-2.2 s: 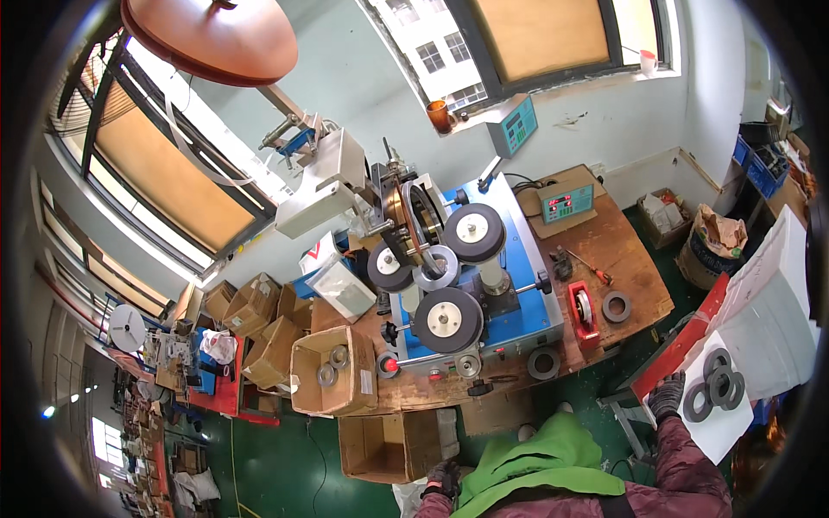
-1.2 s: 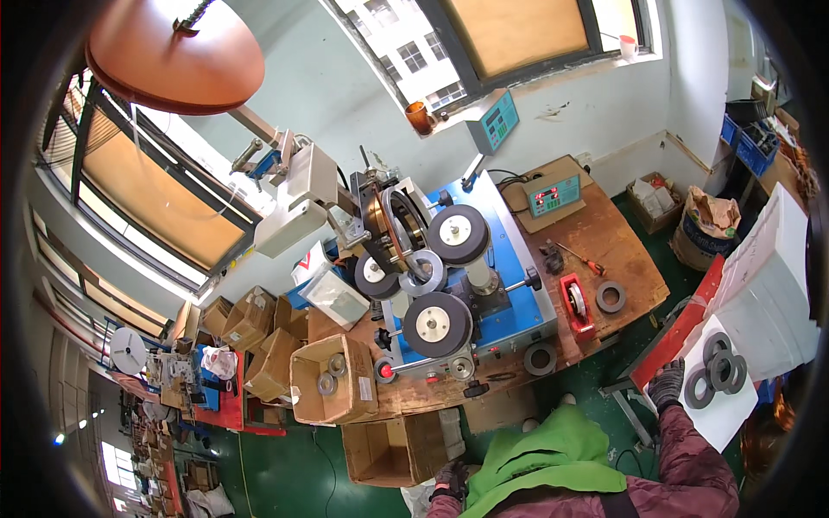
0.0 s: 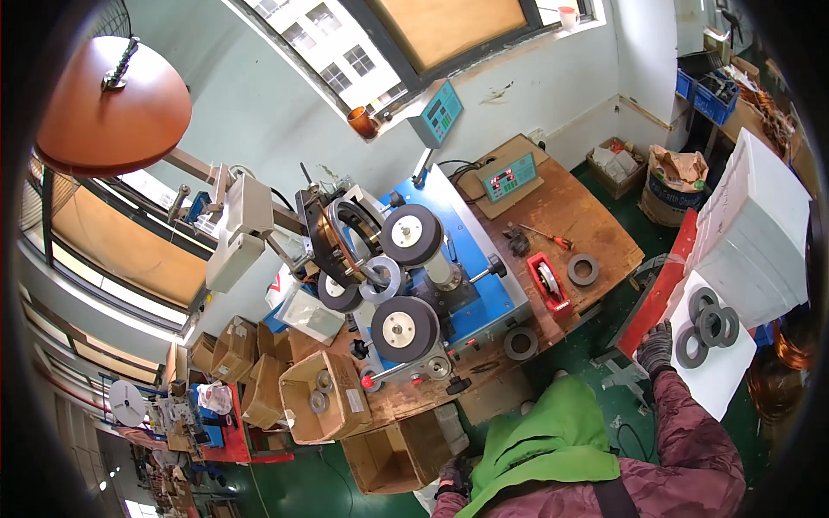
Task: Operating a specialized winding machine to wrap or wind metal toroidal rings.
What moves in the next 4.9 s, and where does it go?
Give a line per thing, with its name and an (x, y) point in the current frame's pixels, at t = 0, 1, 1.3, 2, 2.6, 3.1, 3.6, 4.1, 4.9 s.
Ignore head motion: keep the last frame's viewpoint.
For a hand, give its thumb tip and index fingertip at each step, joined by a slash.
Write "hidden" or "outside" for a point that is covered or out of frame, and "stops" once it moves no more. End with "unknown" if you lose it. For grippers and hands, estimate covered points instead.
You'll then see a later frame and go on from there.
left hand: (458, 458)/(462, 454) (458, 454)/(463, 451) (461, 458)/(462, 452) (476, 443)/(481, 442) (479, 427)/(483, 426) (449, 441)/(452, 437) (419, 471)/(424, 468) (424, 445)/(430, 443) (432, 382)/(444, 378)
right hand: (641, 346)/(647, 337) (644, 344)/(648, 337) (642, 342)/(645, 335) (646, 347)/(652, 342) (650, 344)/(654, 342) (551, 366)/(551, 352) (523, 351)/(532, 349) (534, 344)/(540, 338) (651, 338)/(655, 328)

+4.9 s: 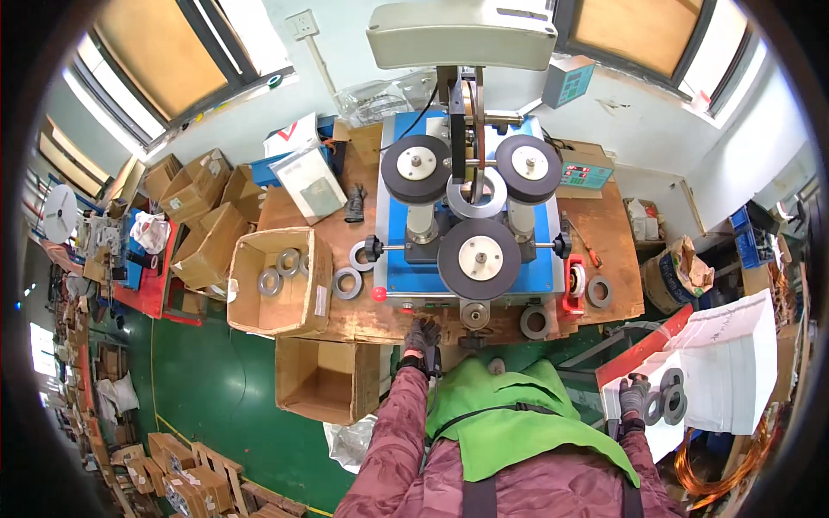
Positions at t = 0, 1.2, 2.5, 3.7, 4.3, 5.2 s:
left hand: (412, 317)/(424, 317) (401, 304)/(416, 307) stops
right hand: (624, 383)/(631, 377) (603, 409)/(628, 397) (605, 405)/(631, 398) stops

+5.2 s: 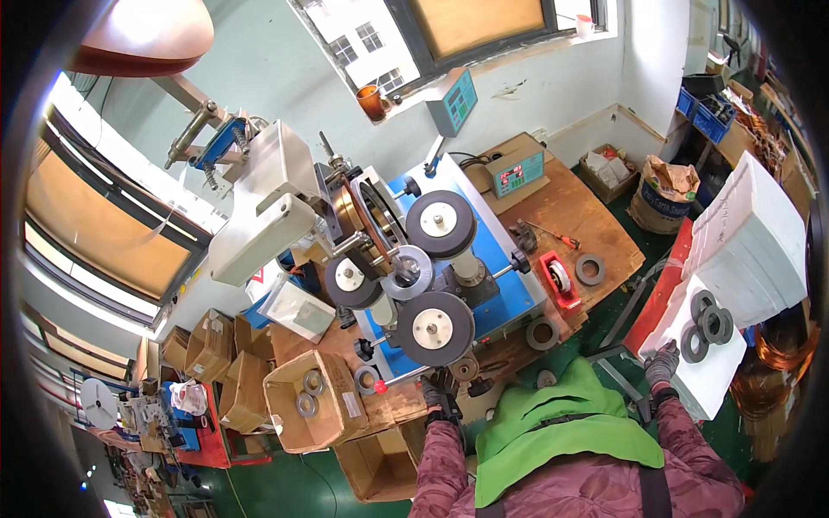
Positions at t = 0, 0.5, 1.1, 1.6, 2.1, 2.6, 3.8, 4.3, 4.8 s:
black clamping roller on swing arm with red-knob lever: (434, 329) (434, 329) (434, 329) (434, 329) (434, 329) (436, 330) (409, 396) stops
left hand: (420, 375)/(435, 370) (418, 376)/(434, 371) (420, 376)/(435, 371) (413, 380)/(429, 371) (423, 377)/(443, 369) (395, 380)/(379, 373) (399, 293)/(412, 289) (401, 291)/(405, 285) (406, 288)/(406, 279)

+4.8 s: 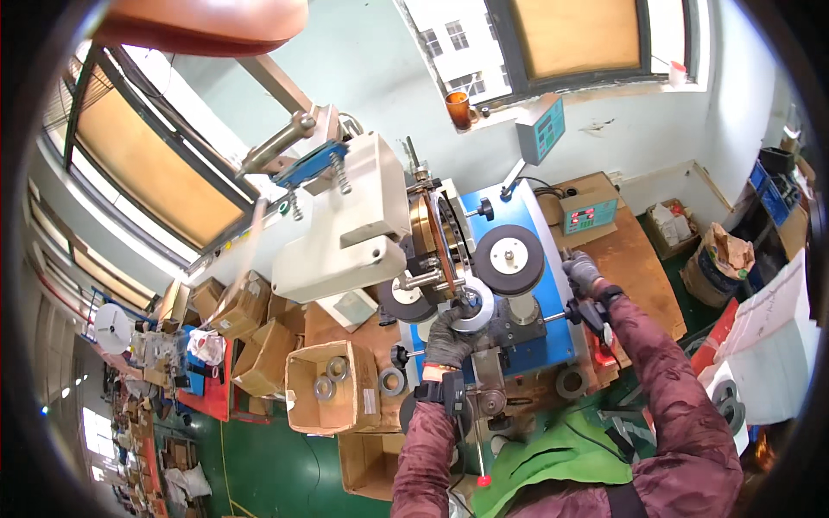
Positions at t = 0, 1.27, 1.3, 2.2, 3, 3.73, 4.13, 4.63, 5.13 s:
tape-wrapped silver toroidal ring: (469, 304) (463, 313) (460, 316) (479, 325) (491, 375) (555, 438) (479, 430) (415, 416) (415, 410)
strip of clear wrapping tape: hidden hidden hidden hidden (468, 318) (519, 343) (600, 417) (618, 386) (641, 445)
left hand: (460, 310)/(461, 300) (452, 299)/(463, 298) (448, 300)/(460, 298) (467, 319)/(476, 310) (476, 384)/(486, 382) (553, 446)/(555, 435) (501, 474)/(507, 466) (422, 412)/(419, 405) (408, 417)/(401, 415)
right hand: (564, 266)/(562, 266) (472, 294)/(467, 298) (470, 296)/(467, 300) (496, 295)/(493, 295) (547, 291)/(545, 290) (538, 386)/(545, 387) (618, 440)/(614, 446) (644, 435)/(639, 440) (764, 447)/(760, 446)

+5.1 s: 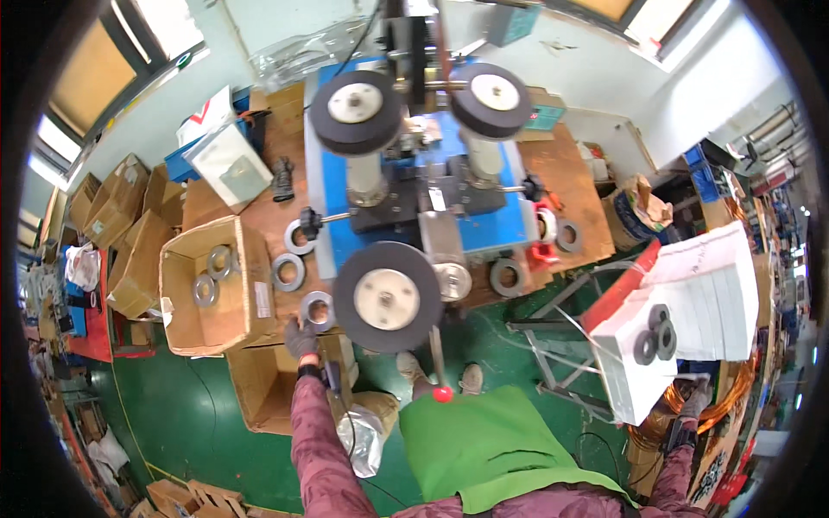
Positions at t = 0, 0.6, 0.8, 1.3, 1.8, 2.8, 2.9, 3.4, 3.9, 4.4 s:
bare gray toroidal ring: (663, 335) (663, 335) (663, 335) (663, 335) (663, 335) (660, 330) (653, 310) (446, 232) (446, 170) (426, 153)
strip of clear wrapping tape: (570, 359) (480, 468) (426, 499) hidden hidden hidden hidden hidden hidden hidden
left hand: (308, 322)/(299, 320) (503, 486)/(466, 448) (432, 507)/(429, 493) (316, 478)/(314, 476) (328, 458)/(329, 455) (322, 422)/(313, 415) (298, 394)/(291, 385) (378, 217)/(407, 207) (413, 195)/(428, 181) (403, 160)/(423, 160)
right hand: (703, 376)/(697, 374) (485, 487)/(489, 475) (423, 512)/(424, 502) (497, 437)/(494, 428) (600, 414)/(603, 409) (640, 331)/(664, 311) (632, 324)/(659, 292) (461, 268)/(445, 190) (452, 210)/(447, 139) (423, 176)/(440, 112)

